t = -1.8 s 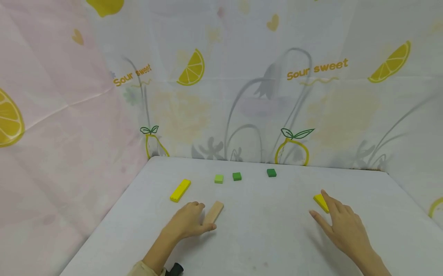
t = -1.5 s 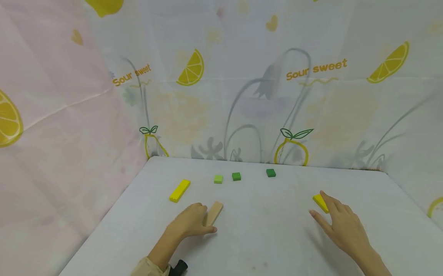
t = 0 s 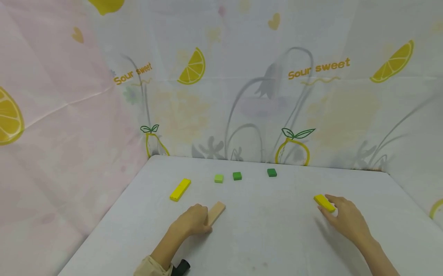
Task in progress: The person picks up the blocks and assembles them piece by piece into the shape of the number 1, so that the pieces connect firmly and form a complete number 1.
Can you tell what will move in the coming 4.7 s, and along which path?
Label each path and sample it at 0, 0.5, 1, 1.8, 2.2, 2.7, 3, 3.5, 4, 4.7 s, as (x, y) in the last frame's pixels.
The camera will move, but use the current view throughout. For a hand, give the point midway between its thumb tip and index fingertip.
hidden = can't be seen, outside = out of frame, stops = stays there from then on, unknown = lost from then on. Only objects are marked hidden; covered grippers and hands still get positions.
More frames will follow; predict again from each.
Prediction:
plain wooden block: (215, 214) (217, 216) (219, 216) (219, 216) (219, 217) (221, 219) (221, 219) (221, 219) (222, 219) (233, 220)
left hand: (204, 228) (201, 227) (203, 227) (203, 227) (204, 227) (209, 224) (208, 224) (207, 223) (208, 222) (219, 223)

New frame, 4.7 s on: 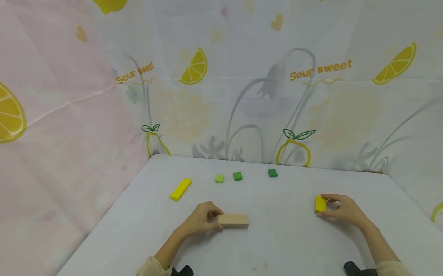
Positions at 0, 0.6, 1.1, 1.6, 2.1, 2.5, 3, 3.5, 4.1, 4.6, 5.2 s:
plain wooden block: (233, 221) (239, 225) (245, 230) (248, 234) (252, 237) stops
long yellow block: (320, 205) (314, 202) (311, 202) (308, 202) (306, 203) (303, 203) (299, 202) (290, 204) (282, 205) (278, 207) (276, 209)
left hand: (219, 223) (226, 226) (231, 231) (234, 234) (238, 236) (241, 239) stops
right hand: (317, 207) (311, 205) (308, 205) (305, 205) (302, 205) (300, 205) (296, 205) (287, 206) (278, 207) (275, 209) (272, 211)

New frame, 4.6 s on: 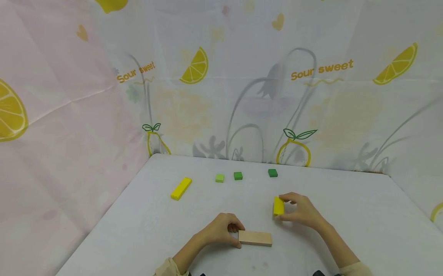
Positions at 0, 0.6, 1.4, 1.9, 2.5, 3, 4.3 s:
long yellow block: (278, 206) (277, 208) (267, 214) (264, 216) (262, 218) (261, 220) (259, 222)
right hand: (275, 208) (273, 210) (263, 216) (259, 218) (257, 220) stops

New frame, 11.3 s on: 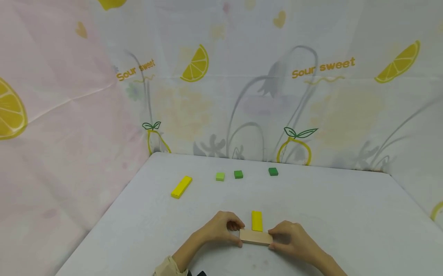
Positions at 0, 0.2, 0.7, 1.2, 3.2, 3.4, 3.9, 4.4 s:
left hand: (240, 237) (236, 231) (219, 209) (197, 195) (179, 191) (179, 191) (182, 188) (183, 189)

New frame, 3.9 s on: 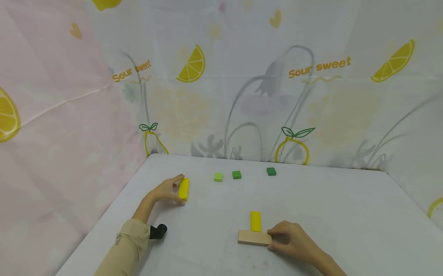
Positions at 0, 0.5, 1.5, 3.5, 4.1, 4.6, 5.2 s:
long yellow block: (183, 189) (184, 190) (190, 192) (229, 191) (237, 190) (244, 188) (247, 191)
left hand: (180, 190) (181, 190) (183, 193) (224, 191) (232, 190) (238, 188) (243, 191)

